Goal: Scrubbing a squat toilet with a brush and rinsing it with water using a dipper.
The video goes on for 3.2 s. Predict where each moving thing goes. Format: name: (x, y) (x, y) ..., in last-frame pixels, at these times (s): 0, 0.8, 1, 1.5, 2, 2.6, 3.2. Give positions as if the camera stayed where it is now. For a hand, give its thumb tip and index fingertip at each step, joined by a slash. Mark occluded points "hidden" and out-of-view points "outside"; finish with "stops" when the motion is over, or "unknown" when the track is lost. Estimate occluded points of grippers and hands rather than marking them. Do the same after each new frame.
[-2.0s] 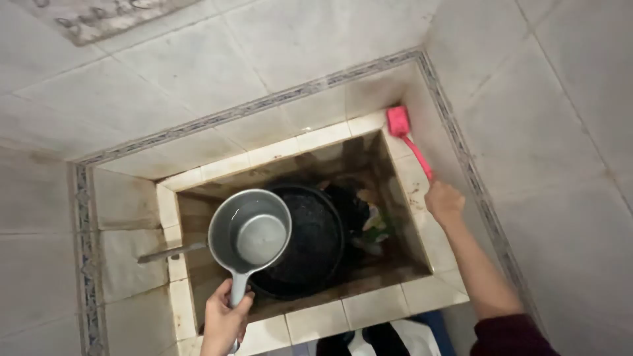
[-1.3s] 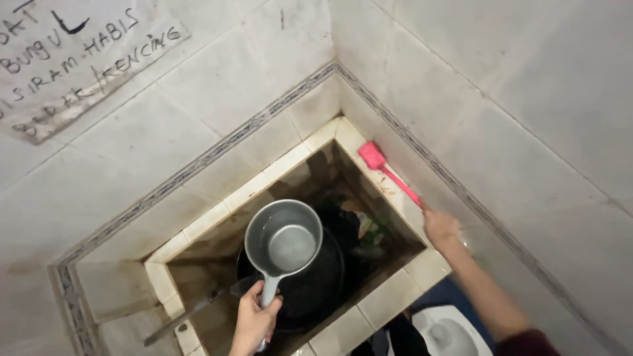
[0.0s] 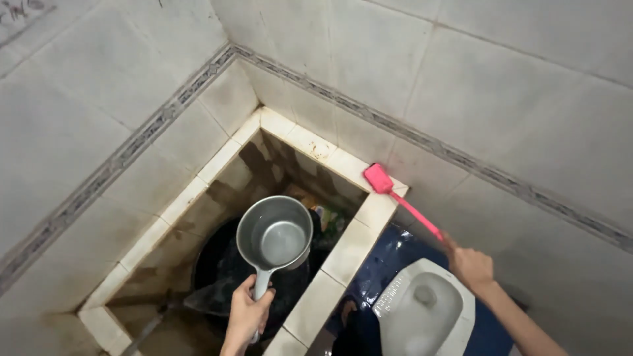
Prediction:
gray water dipper: (274, 237) (280, 341) (284, 336) (293, 337) (282, 347) outside outside
pink long-handled scrub brush: (402, 202) (376, 271) (361, 293) (354, 315) (374, 264) (400, 223) (413, 214)
left hand: (273, 289)/(270, 285) outside outside outside outside outside outside
right hand: (449, 253)/(445, 230) (432, 317)/(423, 295) (437, 334)/(417, 313) (417, 354)/(410, 330) (420, 303)/(416, 283) (437, 249)/(441, 246) (444, 247)/(451, 248)

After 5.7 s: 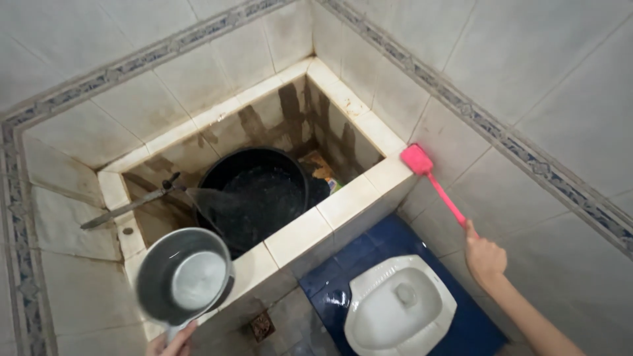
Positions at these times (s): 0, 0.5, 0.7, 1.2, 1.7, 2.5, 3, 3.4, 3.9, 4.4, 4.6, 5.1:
gray water dipper: (184, 279) (267, 209) (295, 194) (314, 183) (239, 231) outside outside outside (154, 353) (188, 302) (210, 272) (274, 185)
pink long-handled scrub brush: (435, 185) (419, 173) (433, 187) (395, 193) (396, 197) (306, 246) (258, 289) (248, 301) (387, 198) (355, 224) (391, 211) (402, 212)
left hand: (187, 328)/(185, 335) (266, 243)/(255, 256) (293, 226)/(275, 239) (310, 214)/(296, 223) (231, 261)/(233, 287) outside outside outside outside (187, 346)/outside (209, 313)/(212, 325) (263, 205)/(258, 214)
right hand: (474, 242)/(469, 216) (450, 218)/(449, 202) (467, 240)/(466, 220) (419, 237)/(424, 226) (420, 235)/(424, 229) (349, 282)/(348, 265) (313, 310)/(322, 313) (311, 322)/(304, 303) (415, 236)/(422, 241) (396, 263)/(403, 262) (427, 252)/(430, 240) (430, 255)/(434, 250)

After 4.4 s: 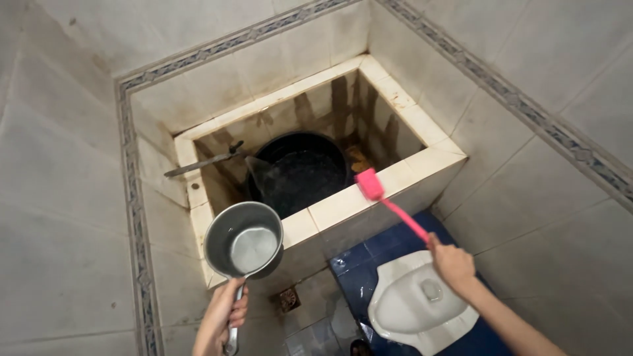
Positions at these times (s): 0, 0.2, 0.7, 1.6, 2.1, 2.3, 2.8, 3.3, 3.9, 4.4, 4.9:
gray water dipper: (244, 244) (264, 223) (323, 159) (393, 131) (397, 132) (396, 132) (387, 118) (373, 93) (397, 116) (410, 146) (386, 176)
pink long-handled scrub brush: (392, 207) (429, 197) (439, 200) (449, 167) (445, 157) (446, 153) (445, 157) (445, 154) (445, 166) (455, 212) (453, 239)
left hand: (240, 280)/(244, 292) (260, 257)/(261, 267) (312, 176)/(307, 183) (383, 137)/(376, 142) (392, 138)/(386, 140) (392, 138)/(388, 139) (382, 123)/(382, 124) (369, 101)/(366, 106) (388, 119)/(384, 122) (398, 144)/(393, 148) (374, 175)/(371, 177)
right hand: (429, 246)/(435, 247) (460, 238)/(464, 228) (463, 241)/(468, 239) (453, 204)/(456, 201) (447, 190)/(449, 191) (447, 184)/(447, 187) (451, 192)/(451, 190) (451, 187)/(456, 184) (445, 200)/(451, 200) (455, 254)/(462, 246) (469, 282)/(473, 277)

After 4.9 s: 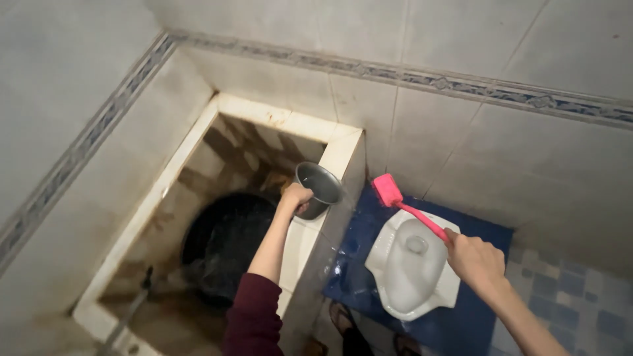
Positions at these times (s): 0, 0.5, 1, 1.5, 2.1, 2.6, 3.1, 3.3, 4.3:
gray water dipper: (318, 189) (294, 244) (270, 302) (252, 352) outside (258, 314) (336, 265) (358, 252) (411, 205)
pink long-handled scrub brush: (409, 210) (406, 232) (381, 249) (346, 268) (357, 260) (418, 224) (483, 266) (493, 285) (485, 302)
left hand: (307, 195)/(306, 200) (284, 252)/(284, 261) (264, 313)/(262, 325) outside outside (256, 346)/outside (327, 289)/(322, 296) (352, 275)/(342, 282) (391, 242)/(389, 237)
right hand: (448, 239)/(447, 230) (451, 252)/(449, 241) (431, 268)/(425, 254) (403, 278)/(398, 263) (418, 268)/(412, 254) (479, 256)/(476, 246) (531, 318)/(528, 308) (526, 336)/(528, 326) (509, 354)/(510, 344)

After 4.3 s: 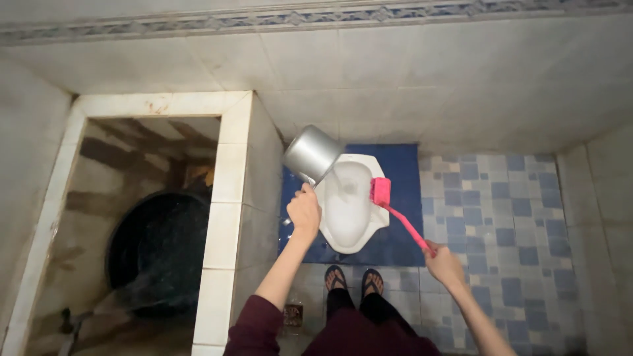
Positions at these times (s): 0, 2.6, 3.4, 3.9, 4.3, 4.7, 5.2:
gray water dipper: (313, 156) (185, 222) (274, 242) (325, 256) (348, 243) (358, 253) (375, 246)
pink long-handled scrub brush: (399, 216) hidden (399, 195) (388, 186) (416, 166) (429, 168) (392, 199)
left hand: (306, 195)/(303, 192) (202, 240)/(205, 255) (285, 260)/(293, 276) (331, 266)/(336, 284) (360, 252)/(370, 263) (372, 260)/(385, 271) (395, 251)/(406, 260)

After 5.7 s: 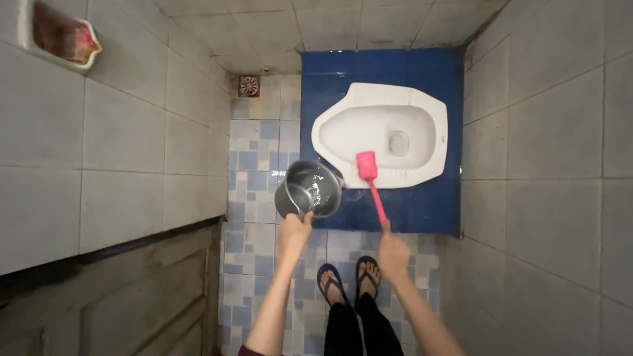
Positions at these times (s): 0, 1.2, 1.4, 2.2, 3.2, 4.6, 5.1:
gray water dipper: (309, 192) (286, 175) (284, 172) (313, 175) (318, 166) (308, 168) (302, 168)
pink long-handled scrub brush: (375, 191) (367, 180) (376, 206) (416, 207) (419, 192) (393, 214) (403, 200)
left hand: (312, 212)/(302, 223) (285, 206)/(285, 224) (294, 204)/(291, 216) (319, 216)/(315, 227) (323, 211)/(319, 220) (315, 212)/(312, 224) (310, 212)/(306, 226)
right hand: (385, 243)/(389, 227) (378, 224)/(380, 210) (389, 253)/(393, 239) (430, 259)/(433, 236) (428, 249)/(431, 228) (401, 261)/(407, 239) (406, 254)/(414, 229)

